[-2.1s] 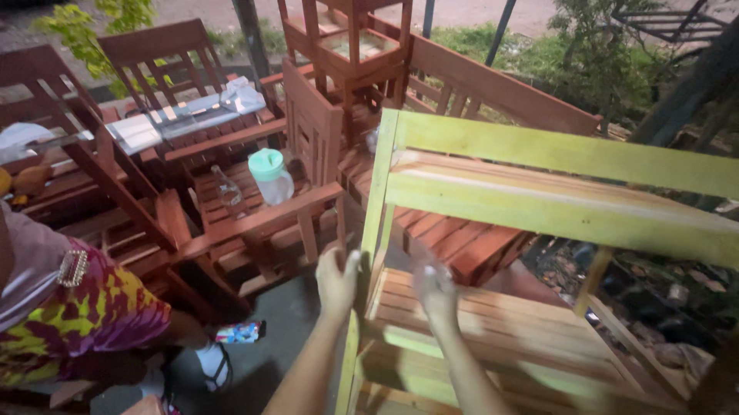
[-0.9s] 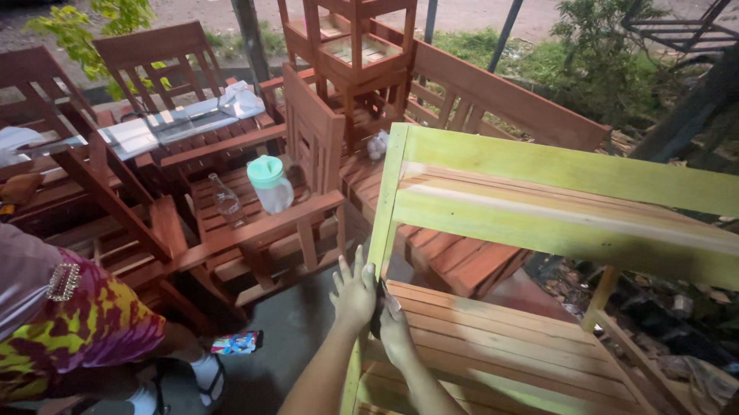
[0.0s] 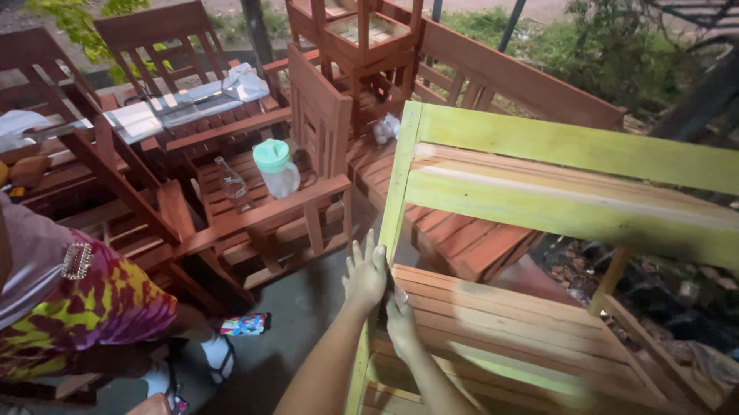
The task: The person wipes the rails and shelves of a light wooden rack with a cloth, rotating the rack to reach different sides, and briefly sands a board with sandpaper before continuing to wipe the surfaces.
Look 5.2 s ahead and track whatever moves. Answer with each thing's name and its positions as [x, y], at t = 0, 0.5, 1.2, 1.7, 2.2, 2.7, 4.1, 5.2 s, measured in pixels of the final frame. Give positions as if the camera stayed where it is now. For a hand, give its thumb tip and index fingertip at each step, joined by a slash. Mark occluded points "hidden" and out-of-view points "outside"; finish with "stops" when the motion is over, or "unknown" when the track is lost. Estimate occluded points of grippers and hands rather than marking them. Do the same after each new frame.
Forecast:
light yellow-green wooden rack: [543, 267] [540, 268] [541, 273] [546, 277] [547, 276] [558, 281] [541, 268] [559, 278]
white-backed sandpaper sheet: [396, 294] [399, 294] [406, 221] [402, 264] [393, 306] [392, 329] [363, 303] [393, 168]
left hand: [382, 248]/[369, 231] [383, 250]/[372, 232] [381, 247]/[365, 229] [384, 247]/[369, 230] [388, 241]/[371, 230] [362, 331]/[370, 313] [380, 322]/[382, 305] [416, 199]/[407, 170]
right hand: [386, 291]/[384, 275] [392, 285]/[383, 273] [401, 224]/[400, 208] [393, 273]/[390, 257] [384, 295]/[383, 276] [414, 325]/[405, 313] [394, 321]/[397, 316] [495, 280]/[497, 260]

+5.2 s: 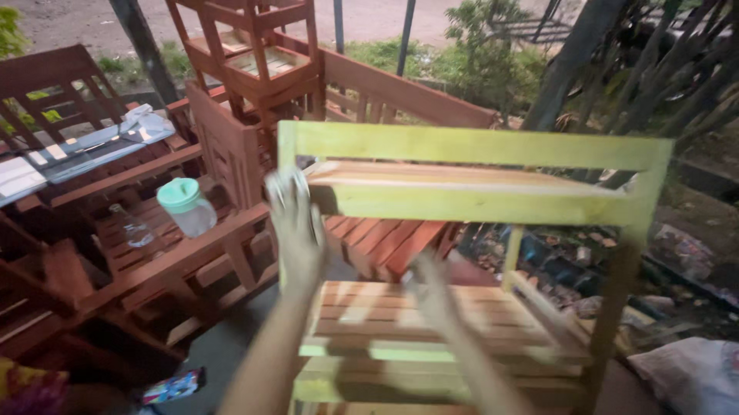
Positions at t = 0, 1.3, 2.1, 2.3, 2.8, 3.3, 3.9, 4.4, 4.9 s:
light yellow-green wooden rack: [462, 265] [438, 251] [445, 250] [444, 249] [441, 250] [440, 249] [438, 249] [440, 251] [428, 246]
white-backed sandpaper sheet: [286, 187] [317, 132] [387, 128] [331, 121] [290, 112] hidden hidden [493, 140] hidden
left hand: [316, 214]/[300, 187] [311, 161]/[324, 127] [392, 137]/[395, 136] [354, 154]/[353, 127] [314, 137]/[317, 111] [398, 152]/[409, 125] [428, 151]/[439, 144] [485, 149]/[471, 160] [373, 153]/[368, 146]
right hand: [411, 279]/[408, 259] [507, 185]/[532, 148] [504, 188]/[533, 144] [496, 187]/[537, 140] [499, 190]/[532, 149] [500, 186]/[531, 149] [502, 186]/[532, 151] [503, 186]/[532, 150] [552, 175]/[609, 147]

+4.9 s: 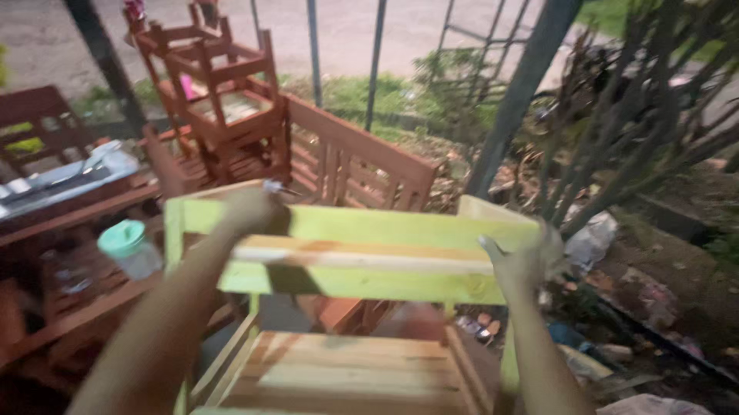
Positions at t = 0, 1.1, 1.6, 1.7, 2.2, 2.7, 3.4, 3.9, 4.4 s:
light yellow-green wooden rack: [352, 305] [318, 303] [330, 307] [327, 309] [330, 308] [331, 311] [336, 312] [337, 312] [350, 316]
white-backed sandpaper sheet: hidden [508, 210] [426, 198] [520, 209] [403, 200] [363, 197] [457, 207] [524, 214] [229, 199]
left hand: [292, 216]/[291, 207] [517, 232]/[529, 216] [419, 232]/[436, 208] [507, 239]/[526, 219] [432, 249]/[436, 219] [369, 216]/[376, 200] [380, 236]/[373, 229] [532, 232]/[526, 226] [266, 206]/[266, 201]
right hand: [468, 242]/[523, 215] [490, 252]/[529, 218] [492, 257]/[515, 215] [492, 254]/[502, 222] [488, 259]/[496, 233] [490, 259]/[499, 237] [493, 256]/[510, 235] [498, 257]/[515, 232] [505, 253]/[527, 230]

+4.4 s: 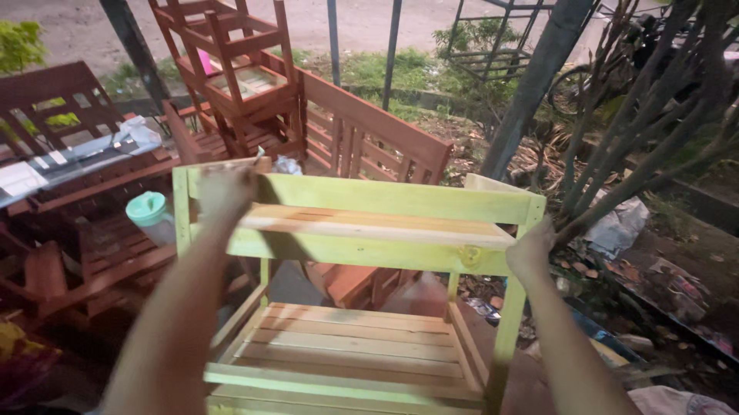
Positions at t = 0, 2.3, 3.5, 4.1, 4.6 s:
light yellow-green wooden rack: [352, 288] [358, 271] stops
white-backed sandpaper sheet: [234, 168] [329, 194] [395, 176] [386, 183] [382, 184]
left hand: [270, 176]/[271, 172] [342, 204]/[339, 192] [232, 224]/[214, 205] [244, 235]/[226, 230] [272, 238]/[250, 230]
right hand: [513, 233]/[538, 210] [379, 177]/[372, 177] [394, 205]/[387, 178] [388, 211]/[371, 193] [383, 212]/[366, 195]

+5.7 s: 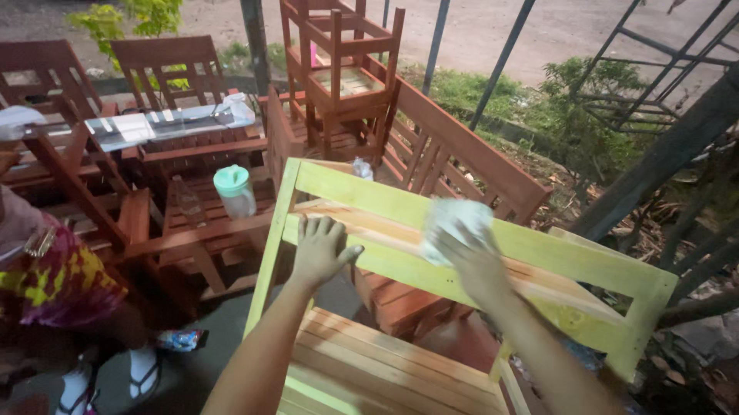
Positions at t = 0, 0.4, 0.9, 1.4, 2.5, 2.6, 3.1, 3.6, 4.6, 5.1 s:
light yellow-green wooden rack: [439, 309] [446, 291] [454, 291] [442, 283] [423, 285] [424, 282] [419, 276] [431, 275] [433, 280] [428, 278]
white-backed sandpaper sheet: [457, 229] [361, 178] [418, 211] [388, 204] [302, 187] [284, 204] [298, 222] [291, 167] [293, 178] [288, 190]
left hand: [362, 250]/[342, 234] [364, 251]/[346, 235] [296, 215]/[291, 212] [303, 222]/[295, 220] [285, 229]/[264, 213] [282, 235]/[239, 201] [298, 244]/[299, 213] [311, 182]/[305, 163] [302, 205]/[302, 188] [304, 202]/[303, 183]
right hand: [457, 260]/[433, 239] [366, 208]/[344, 189] [411, 239]/[391, 220] [380, 234]/[370, 210] [303, 211]/[297, 194] [282, 232]/[276, 220] [332, 210]/[341, 171] [330, 210]/[339, 172] [328, 217]/[337, 172] [334, 217]/[340, 172]

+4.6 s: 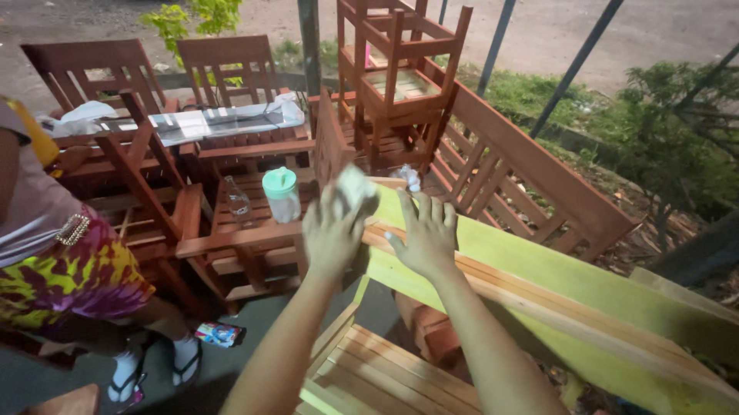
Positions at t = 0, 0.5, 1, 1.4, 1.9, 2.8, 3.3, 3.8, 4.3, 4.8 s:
light yellow-green wooden rack: [508, 323] [500, 318] [489, 317] [487, 316] [495, 318] [494, 316] [498, 315] [495, 317] [511, 324] [510, 338]
white-backed sandpaper sheet: [352, 190] [345, 203] [319, 266] [326, 257] [359, 207] [319, 247] [334, 212] [361, 175] [351, 180] [463, 217]
left hand: [360, 221]/[360, 202] [361, 217]/[362, 196] [331, 285]/[328, 268] [340, 278]/[326, 265] [375, 226]/[370, 212] [338, 258]/[334, 244] [344, 227]/[340, 208] [367, 212]/[366, 189] [368, 196]/[356, 173] [446, 246]/[471, 219]
right hand: [387, 236]/[402, 188] [393, 236]/[404, 187] [392, 235]/[404, 186] [404, 234]/[418, 185] [403, 236]/[416, 184] [392, 242]/[408, 186] [390, 255]/[404, 191] [394, 255]/[408, 191] [419, 292]/[428, 245] [546, 272]/[585, 242]

